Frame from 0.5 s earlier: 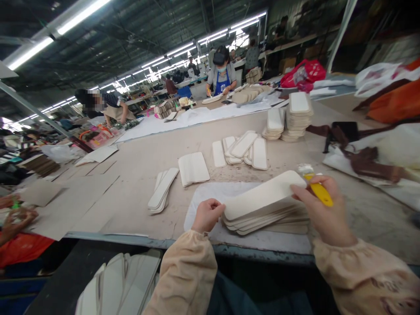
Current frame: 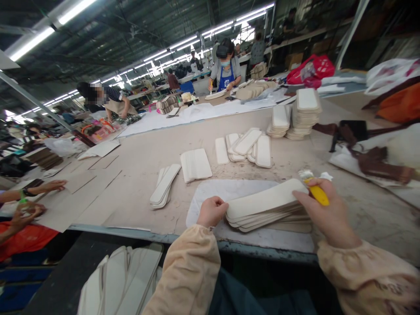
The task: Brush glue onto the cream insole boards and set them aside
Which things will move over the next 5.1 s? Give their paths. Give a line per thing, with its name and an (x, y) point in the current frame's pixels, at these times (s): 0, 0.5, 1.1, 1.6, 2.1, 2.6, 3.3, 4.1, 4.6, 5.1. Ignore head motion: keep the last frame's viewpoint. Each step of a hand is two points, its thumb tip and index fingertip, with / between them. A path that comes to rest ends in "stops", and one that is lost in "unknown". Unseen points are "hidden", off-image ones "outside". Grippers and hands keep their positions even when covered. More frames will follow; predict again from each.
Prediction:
yellow glue brush: (316, 191) (316, 191) (316, 189) (311, 190) (308, 193) (264, 211) (301, 191) (297, 192) stops
cream insole strip: (265, 199) (264, 199) (261, 201) (258, 202) (258, 202) (255, 203) (250, 195) (238, 196) stops
beige insole board: (265, 210) (265, 210) (265, 210) (265, 210) (265, 210) (265, 210) (252, 198) (236, 199) stops
left hand: (225, 206)/(224, 209) (225, 201)/(224, 206) (228, 208)/(224, 209) (228, 208)/(224, 210) (228, 209)/(225, 210) (228, 208)/(224, 210) (224, 194)/(217, 197) (202, 185)/(199, 188) (206, 186)/(203, 189) (206, 186)/(203, 189)
right hand: (296, 192)/(308, 186) (295, 191)/(306, 186) (299, 189)/(307, 185) (297, 190)/(302, 185) (296, 192)/(300, 187) (254, 222)/(256, 214) (282, 197)/(292, 188) (274, 194)/(289, 189) (277, 192)/(290, 189) (278, 192)/(291, 189)

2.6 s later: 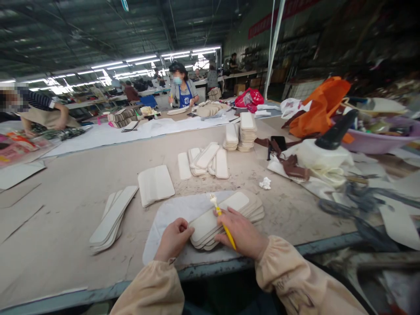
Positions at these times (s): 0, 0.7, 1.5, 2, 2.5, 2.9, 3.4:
yellow glue brush: (224, 224) (249, 199) (246, 200) (246, 200) (245, 200) (248, 200) (250, 199)
cream insole strip: (217, 217) (209, 211) (198, 214) (200, 214) (199, 215) (203, 214) (205, 213)
beige insole board: (218, 221) (208, 215) (193, 220) (196, 219) (195, 220) (198, 220) (199, 220)
left hand: (192, 228)/(188, 231) (182, 217)/(176, 220) (157, 211)/(156, 214) (162, 210)/(161, 213) (163, 210)/(161, 213) (163, 209)/(169, 207) (168, 210)/(168, 208)
right hand: (216, 237)/(218, 228) (236, 207)/(243, 197) (229, 206)/(240, 199) (230, 204)/(241, 198) (231, 204)/(242, 198) (231, 203)/(244, 196) (232, 200)/(245, 194)

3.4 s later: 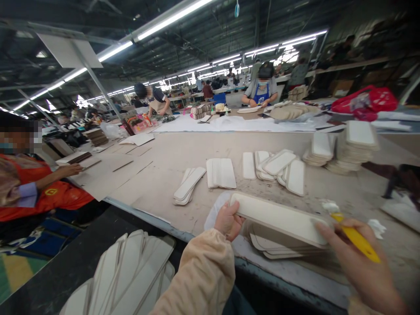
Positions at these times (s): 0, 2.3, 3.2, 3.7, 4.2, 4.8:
yellow glue brush: (352, 234) hidden hidden (293, 270) (387, 278) outside
cream insole strip: (277, 219) hidden (238, 249) (195, 191) (182, 186) (182, 186)
beige insole board: (277, 222) hidden (236, 257) (195, 192) (184, 187) (184, 187)
stack of beige insole boards: (287, 244) (287, 244) (287, 244) (287, 244) (287, 244) (319, 243)

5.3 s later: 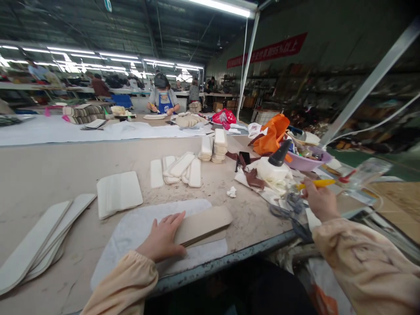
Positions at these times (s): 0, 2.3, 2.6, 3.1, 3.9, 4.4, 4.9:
yellow glue brush: (315, 184) hidden (190, 221) (192, 219) (230, 207) (192, 226) (225, 213)
left hand: (183, 248)/(184, 213) (170, 257)/(167, 228) (171, 256)/(167, 228) stops

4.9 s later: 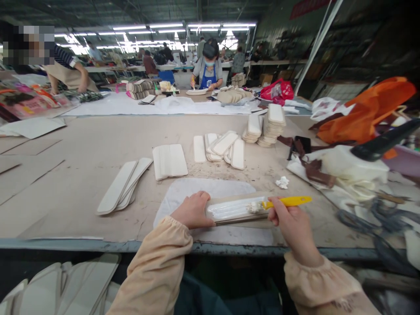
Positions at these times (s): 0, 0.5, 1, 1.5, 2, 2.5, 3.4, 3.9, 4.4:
yellow glue brush: (281, 203) (307, 201) (242, 202) (262, 202) (294, 199) (280, 200) (310, 196) (315, 200) (324, 198)
right hand: (272, 197)/(271, 219) (296, 194)/(290, 209) (235, 197)/(229, 211) (254, 195)/(248, 210) (285, 192)/(277, 207) (275, 193)/(267, 207) (300, 189)/(291, 197) (301, 194)/(296, 208) (313, 191)/(303, 192)

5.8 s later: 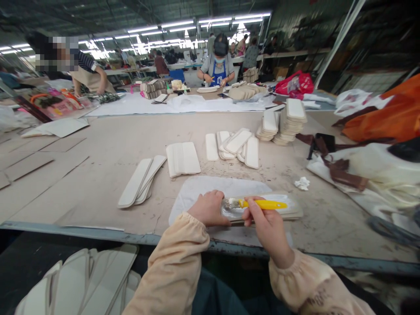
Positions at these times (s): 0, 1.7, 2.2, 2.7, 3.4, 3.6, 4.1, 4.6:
yellow glue brush: (257, 205) hidden (328, 204) (328, 200) (328, 196) (331, 195) (305, 199) (301, 198)
cream insole strip: hidden (189, 154) (188, 155) (189, 155) (280, 189) (276, 197) (262, 204) (260, 205)
left hand: (230, 226)/(224, 202) (200, 173)/(194, 172) (196, 170)/(193, 168) (196, 161)/(193, 159) (235, 182)/(227, 185) (227, 194)/(226, 198) (217, 203)/(218, 207) (216, 204)/(217, 207)

